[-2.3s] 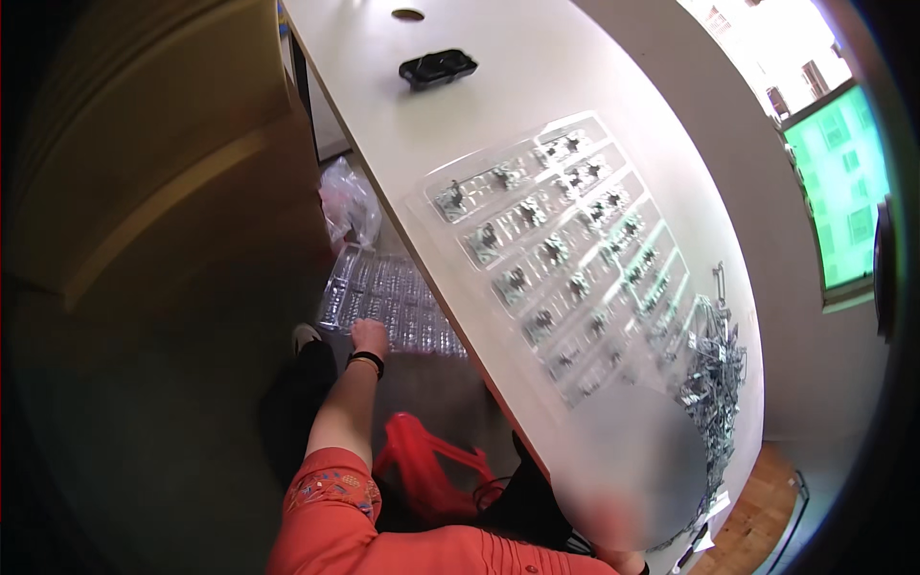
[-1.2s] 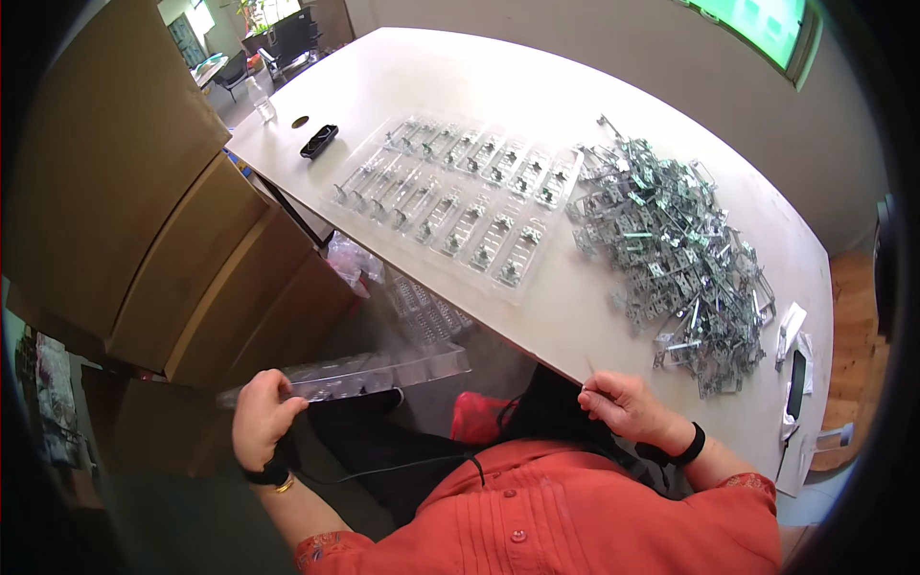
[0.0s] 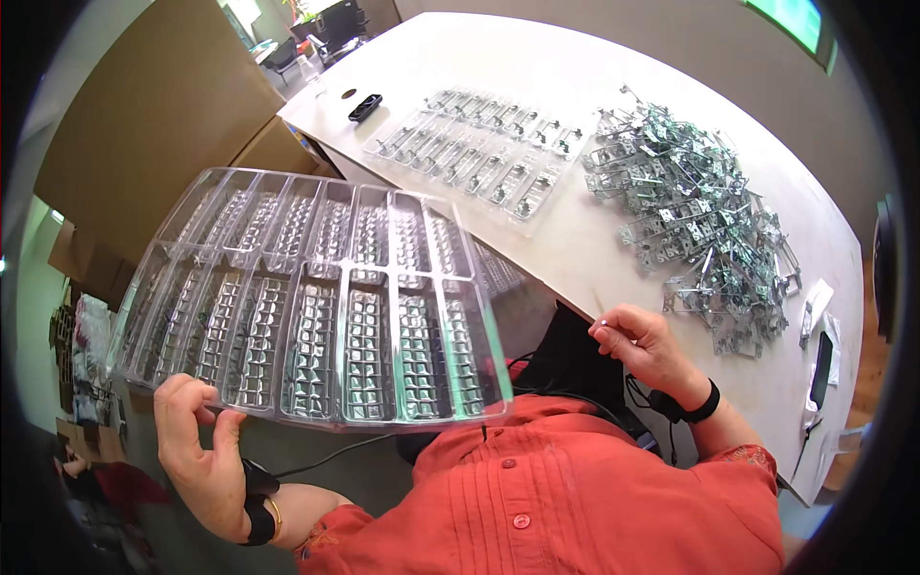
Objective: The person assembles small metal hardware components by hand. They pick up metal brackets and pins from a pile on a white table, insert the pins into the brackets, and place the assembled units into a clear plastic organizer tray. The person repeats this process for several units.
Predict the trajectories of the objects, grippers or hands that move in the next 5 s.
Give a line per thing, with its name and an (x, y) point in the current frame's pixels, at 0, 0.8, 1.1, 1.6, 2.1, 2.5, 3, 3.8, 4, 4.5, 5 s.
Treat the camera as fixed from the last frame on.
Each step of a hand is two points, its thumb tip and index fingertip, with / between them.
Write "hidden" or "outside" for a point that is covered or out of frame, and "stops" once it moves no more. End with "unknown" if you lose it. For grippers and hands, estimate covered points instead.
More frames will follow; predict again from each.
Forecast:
empty clear plastic tray: (316, 295) (472, 221) (504, 211) (536, 189) (515, 172) (505, 165) (499, 150) stops
thin metal pin: (598, 306) (636, 324) (667, 300) (679, 283) (655, 273) (627, 245) (610, 230) hidden hidden hidden hidden
left hand: (235, 414)/(209, 396) (353, 288)/(339, 259) (358, 244)/(356, 228) (410, 184)/(401, 183) (416, 194)/(406, 178) (428, 206)/(412, 189) (428, 184)/(414, 168) (428, 197)/(419, 178) (429, 197)/(419, 176) (433, 190)/(424, 169) (434, 187)/(425, 166)
right hand: (599, 334)/(598, 336) (646, 318)/(637, 320) (662, 302)/(655, 302) (673, 286)/(666, 287) (649, 270)/(642, 275) (642, 231)/(635, 246) (617, 217)/(613, 228) (607, 227)/(603, 236) (606, 229)/(603, 238) (610, 231)/(606, 240) (616, 229)/(612, 238)

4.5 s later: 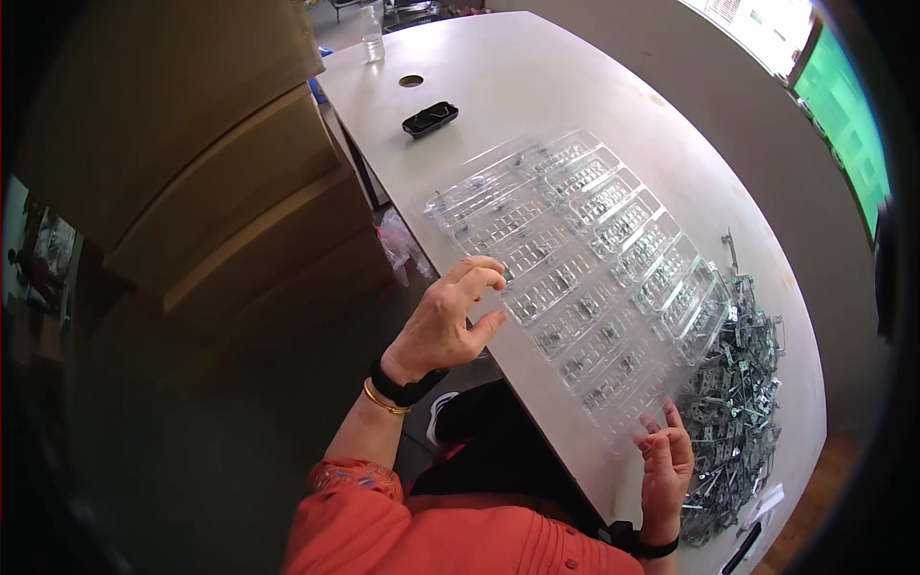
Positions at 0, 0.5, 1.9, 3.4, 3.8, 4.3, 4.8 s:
thin metal pin: hidden hidden (654, 488) hidden hidden hidden (606, 486)
left hand: (501, 316)/(501, 287) (503, 311)/(504, 283) (475, 309)/(479, 267) (584, 389)/(560, 408) (576, 392)/(558, 412) (617, 522)/(627, 510) (601, 493)/(604, 489)
right hand: (659, 436)/(650, 440) (664, 434)/(655, 438) (659, 479)/(655, 476) (651, 494)/(644, 494) (648, 497)/(641, 498) (628, 524)/(628, 515) (689, 528)/(721, 501)

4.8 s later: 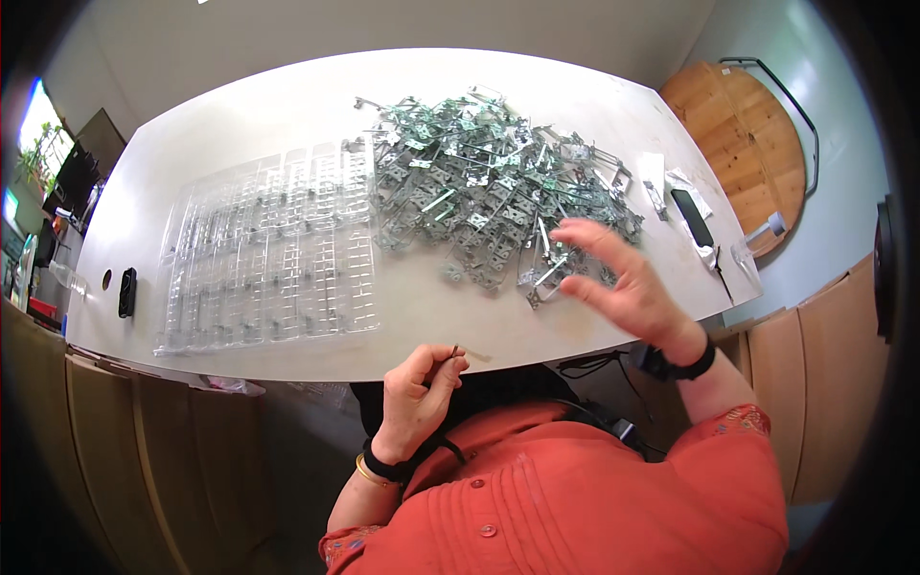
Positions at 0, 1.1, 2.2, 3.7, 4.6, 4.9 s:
thin metal pin: (456, 351) (445, 342) (454, 325) (443, 343) (441, 339) (442, 332)
pile of metal brackets: (496, 187) (489, 185) (466, 184) (501, 171) (508, 181) (508, 181)
left hand: (459, 360)/(459, 354) (449, 351)/(452, 348) (456, 338)/(457, 340) (448, 352)/(448, 351) (445, 347)/(446, 347) (446, 343)/(446, 344)
right hand: (564, 289)/(557, 240) (522, 251)/(512, 211) (518, 200)/(499, 138) (394, 174)/(385, 156) (452, 172)/(435, 163) (438, 170)/(438, 162)

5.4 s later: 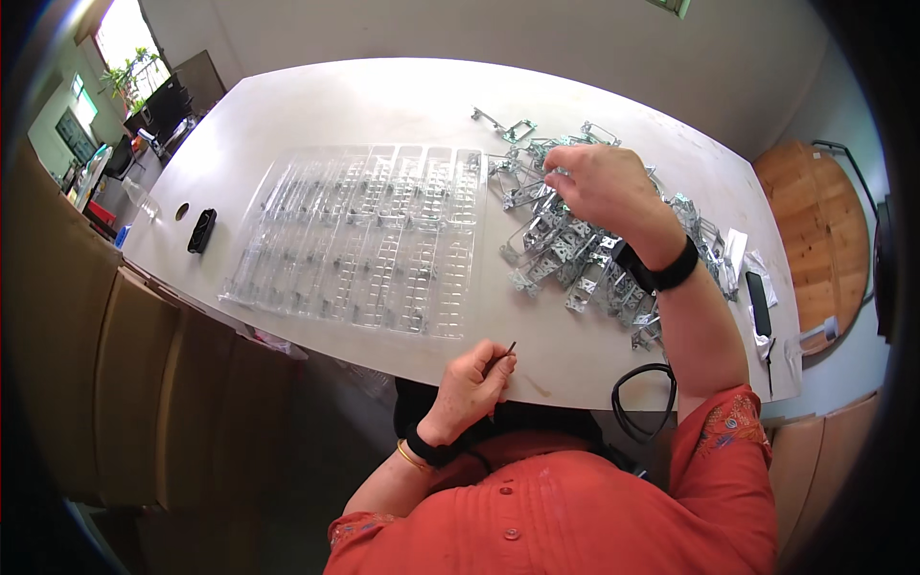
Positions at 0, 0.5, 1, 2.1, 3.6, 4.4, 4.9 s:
thin metal pin: (509, 349) (512, 345) (521, 350) (523, 339) (586, 403) (605, 392) hidden
left hand: (511, 362)/(510, 363) (517, 356)/(513, 358) (523, 360)/(517, 363) (525, 355)/(524, 354) (303, 335)/(277, 327) (332, 321)/(317, 309) (332, 316)/(319, 307)
right hand: (553, 178)/(561, 173) (566, 402)/(547, 398) (474, 497)/(468, 494) (564, 374)/(565, 352) (596, 373)/(600, 378) (607, 372)/(608, 377) (608, 368)/(608, 372)

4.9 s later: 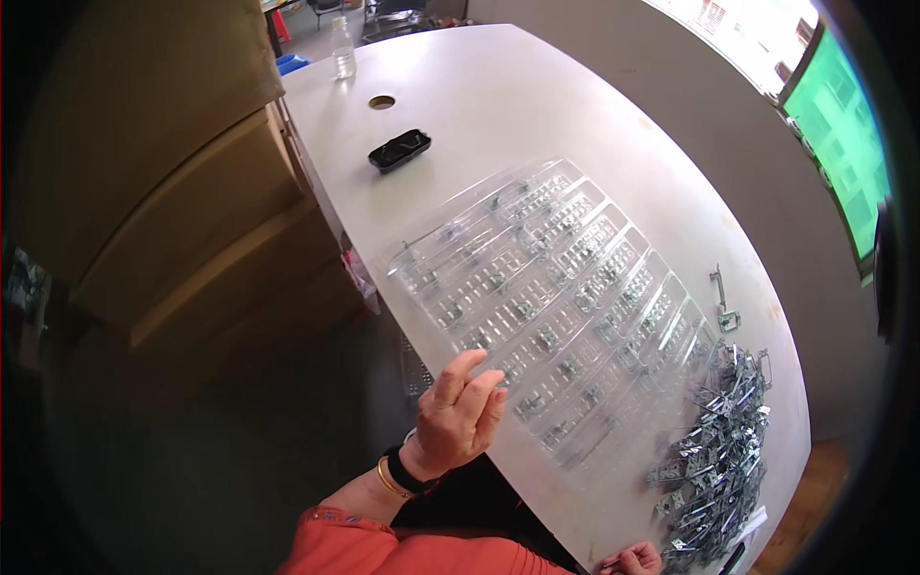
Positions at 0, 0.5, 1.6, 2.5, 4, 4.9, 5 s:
empty clear plastic tray: (558, 309) (558, 309) (558, 309) (557, 311) (567, 320) (572, 328) (573, 329)
left hand: (501, 389)/(498, 373) (503, 385)/(502, 372) (556, 508)/(568, 492) (557, 483)/(571, 469) (561, 485)/(574, 470) (553, 487)/(583, 479) (551, 486)/(583, 480)
right hand: (624, 551)/(622, 554) (625, 552)/(625, 556) (608, 555)/(604, 553) (605, 559)/(602, 555) (608, 561)/(607, 558) (615, 559)/(615, 556) (615, 559)/(615, 555)

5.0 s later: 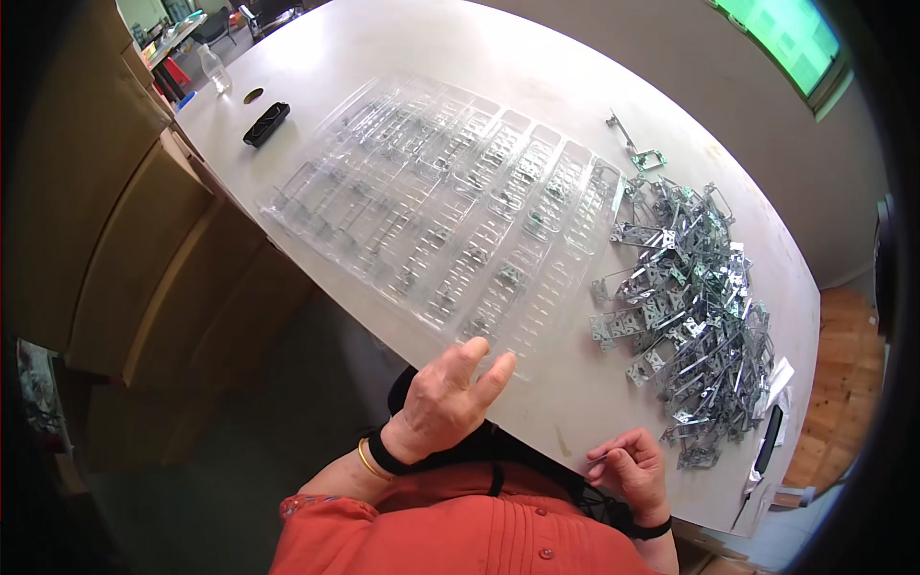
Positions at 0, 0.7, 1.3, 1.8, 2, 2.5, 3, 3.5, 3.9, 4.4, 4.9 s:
thin metal pin: (594, 463) (594, 462) (603, 456) (603, 454) (597, 455) (608, 447) (623, 464) (640, 473) stops
left hand: (483, 374)/(508, 355) (477, 377)/(510, 354) (493, 373)/(516, 350) (493, 375)/(518, 350) (487, 373)/(517, 349) (507, 411)/(529, 395) (557, 414)/(585, 397) (636, 414)/(658, 384) (690, 413)/(703, 392) (706, 388)/(717, 372) (721, 348)/(733, 327)
right hand: (613, 452)/(613, 448) (612, 452)/(613, 449) (622, 445)/(624, 442) (623, 443)/(624, 440) (614, 446)/(616, 443) (608, 454)/(617, 452) (624, 466)/(635, 466) (639, 478)/(647, 475) stops

